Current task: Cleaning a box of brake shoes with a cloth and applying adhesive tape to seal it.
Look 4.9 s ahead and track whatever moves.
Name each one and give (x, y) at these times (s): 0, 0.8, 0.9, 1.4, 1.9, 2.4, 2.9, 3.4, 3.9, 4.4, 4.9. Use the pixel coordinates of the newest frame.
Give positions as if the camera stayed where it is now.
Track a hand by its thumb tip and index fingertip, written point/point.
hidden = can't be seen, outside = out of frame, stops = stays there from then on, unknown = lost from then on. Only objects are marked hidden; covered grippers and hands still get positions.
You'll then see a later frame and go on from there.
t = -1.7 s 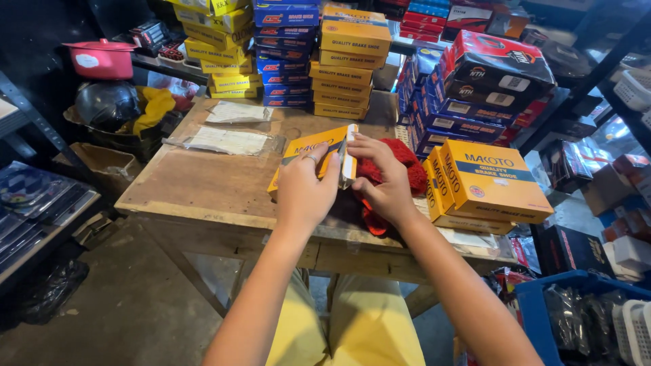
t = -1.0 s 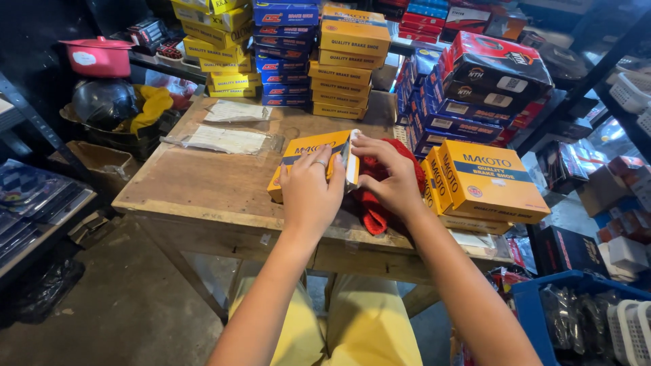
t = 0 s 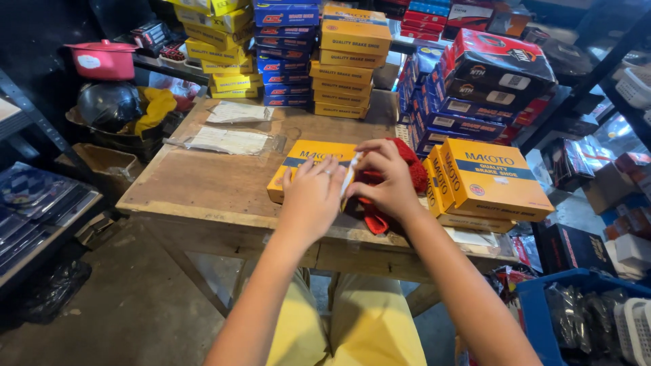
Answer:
yellow Makoto brake shoe box: (313, 168) (313, 170) (313, 169) (309, 171) (307, 171) (309, 170) (309, 170) (308, 170) (303, 166) (303, 160) (311, 173)
left hand: (343, 169)/(338, 162) (325, 203)/(330, 167) (325, 206)/(330, 166) (322, 198)/(322, 162) (324, 195)/(322, 164) (326, 213)/(328, 177) (326, 212)/(327, 177) (324, 213)/(329, 177) (324, 199)/(324, 172) (316, 187)/(323, 170) (318, 200)/(327, 185)
right hand: (343, 193)/(355, 170) (329, 200)/(334, 195) (329, 200)/(335, 195) (327, 207)/(335, 198) (325, 201)/(331, 195) (341, 195)/(340, 171) (350, 184)/(352, 183) (347, 177)/(349, 176) (338, 173)/(332, 170) (336, 172)/(330, 171) (357, 211)/(347, 181)

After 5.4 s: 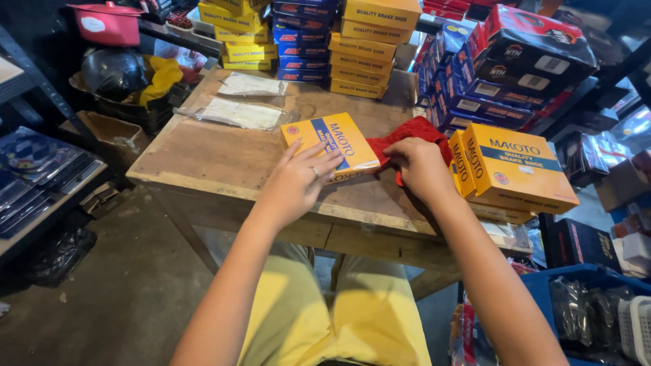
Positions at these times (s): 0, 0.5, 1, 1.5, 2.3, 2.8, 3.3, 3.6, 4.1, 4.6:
yellow Makoto brake shoe box: (329, 147) (323, 138) (328, 155) (329, 158) stops
piece of clear adhesive tape: (366, 231) (366, 231) (363, 223) (366, 201) (339, 171) (326, 172) (326, 182) (333, 185) (333, 199) (336, 199)
left hand: (334, 177)/(342, 161) (347, 172)/(342, 146) (343, 186)/(350, 171) (336, 194)/(341, 175) (337, 196)/(316, 149) (335, 198)/(321, 151) (331, 196)/(326, 150) (331, 197)/(330, 153) (334, 196)/(337, 169) (336, 195)/(337, 177)
right hand: (390, 158)/(385, 153) (395, 234)/(393, 238) (368, 229)/(361, 235) (375, 203)/(369, 208) (346, 168)/(343, 174) (337, 169)/(333, 172) (338, 182)/(336, 183) (345, 186)/(343, 187) (342, 201)/(347, 214) (336, 208)/(348, 213)

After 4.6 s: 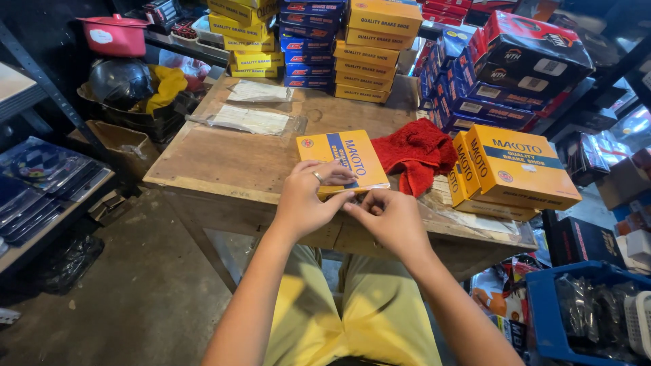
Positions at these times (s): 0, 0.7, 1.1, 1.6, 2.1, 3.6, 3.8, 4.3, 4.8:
piece of clear adhesive tape: (351, 198) (353, 186) (350, 179) (349, 180) (359, 183) (340, 164) (346, 175) (353, 188) (355, 188)
left hand: (350, 195)/(351, 177) (351, 202)/(350, 166) (348, 193)/(334, 140) (348, 194)/(350, 173) (354, 195)/(339, 142) (354, 193)/(333, 168) (355, 196)/(338, 161) (346, 196)/(343, 158) (346, 197)/(344, 158)
right hand: (349, 207)/(361, 212) (359, 191)/(360, 185) (354, 178)/(355, 185) (358, 182)/(356, 191) (364, 183)/(360, 190) (358, 169)/(348, 167) (359, 177)/(349, 178) (361, 184)/(361, 194) (361, 187)/(369, 200)

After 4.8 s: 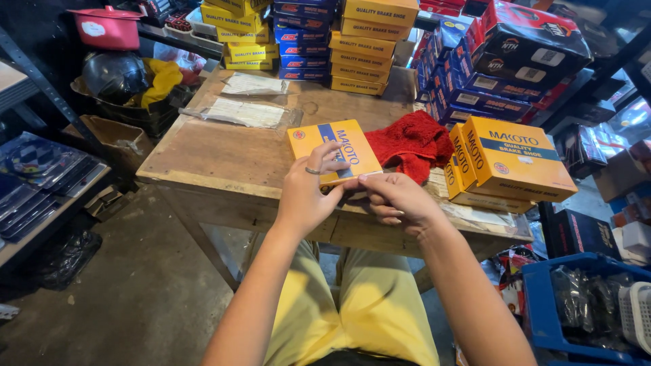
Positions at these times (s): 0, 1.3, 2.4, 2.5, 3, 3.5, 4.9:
left hand: (342, 189)/(340, 150) (345, 186)/(353, 160) (349, 181)/(354, 168) (348, 183)/(355, 167) (350, 185)/(353, 165) (348, 183)/(354, 169) (344, 180)/(346, 151)
right hand: (357, 179)/(364, 193) (353, 182)/(355, 195) (374, 181)/(372, 147) (370, 181)/(365, 153) (363, 175)/(359, 161) (363, 175)/(357, 162) (380, 149)/(386, 136)

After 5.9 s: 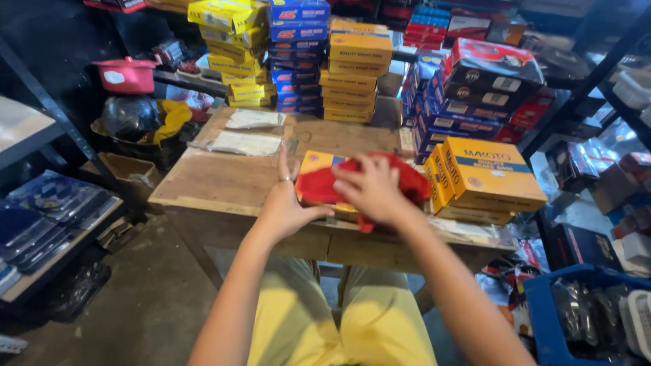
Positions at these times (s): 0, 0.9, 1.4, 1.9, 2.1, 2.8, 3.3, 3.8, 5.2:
red cloth: (361, 183) (374, 164) (378, 166) (366, 163) (373, 156) (389, 158) (389, 159) (381, 157) (371, 156)
left hand: (336, 211)/(285, 148) (336, 215)/(286, 146) (337, 213)/(288, 147) (337, 215)/(299, 144) (334, 214)/(326, 179) (323, 193)/(291, 151) (309, 176)/(275, 155) (316, 188)/(287, 151) (327, 190)/(294, 149)
right hand: (336, 184)/(336, 173) (330, 160)/(345, 148) (348, 169)/(357, 152) (334, 176)/(338, 155) (336, 159)/(341, 152) (366, 159)/(368, 157) (366, 156)/(365, 155) (359, 162)/(359, 158) (358, 167)/(352, 156)

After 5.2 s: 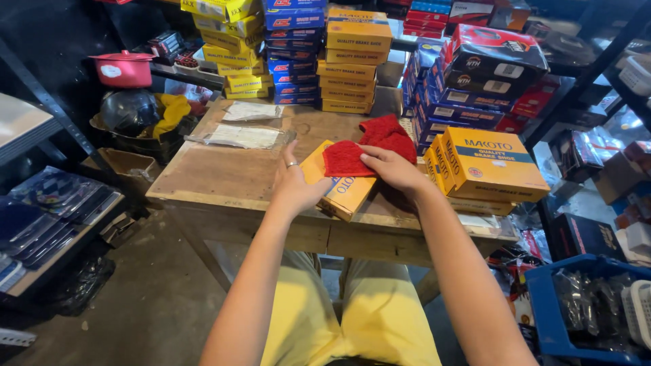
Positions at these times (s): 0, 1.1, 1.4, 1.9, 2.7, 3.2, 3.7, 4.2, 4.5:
yellow Makoto brake shoe box: (338, 181) (334, 185) (321, 162) (320, 165) (332, 186) (328, 183) (340, 214) (341, 192) (334, 193)
red cloth: (372, 148) (370, 151) (352, 159) (351, 160) (350, 144) (354, 162) (356, 160) (388, 154) (367, 149)
left hand: (328, 183)/(294, 141) (318, 181)/(303, 150) (306, 168)/(294, 151) (309, 168)/(282, 146) (313, 174)/(284, 147) (335, 218)/(298, 148) (336, 212)/(286, 140) (339, 213)/(294, 146) (341, 215)/(296, 143)
right hand: (359, 159)/(354, 148) (339, 168)/(339, 151) (328, 204)/(324, 194) (329, 197)/(334, 193) (326, 149)/(320, 144) (332, 198)/(322, 187) (316, 192)/(310, 184) (358, 154)/(363, 157) (323, 164)/(328, 162)

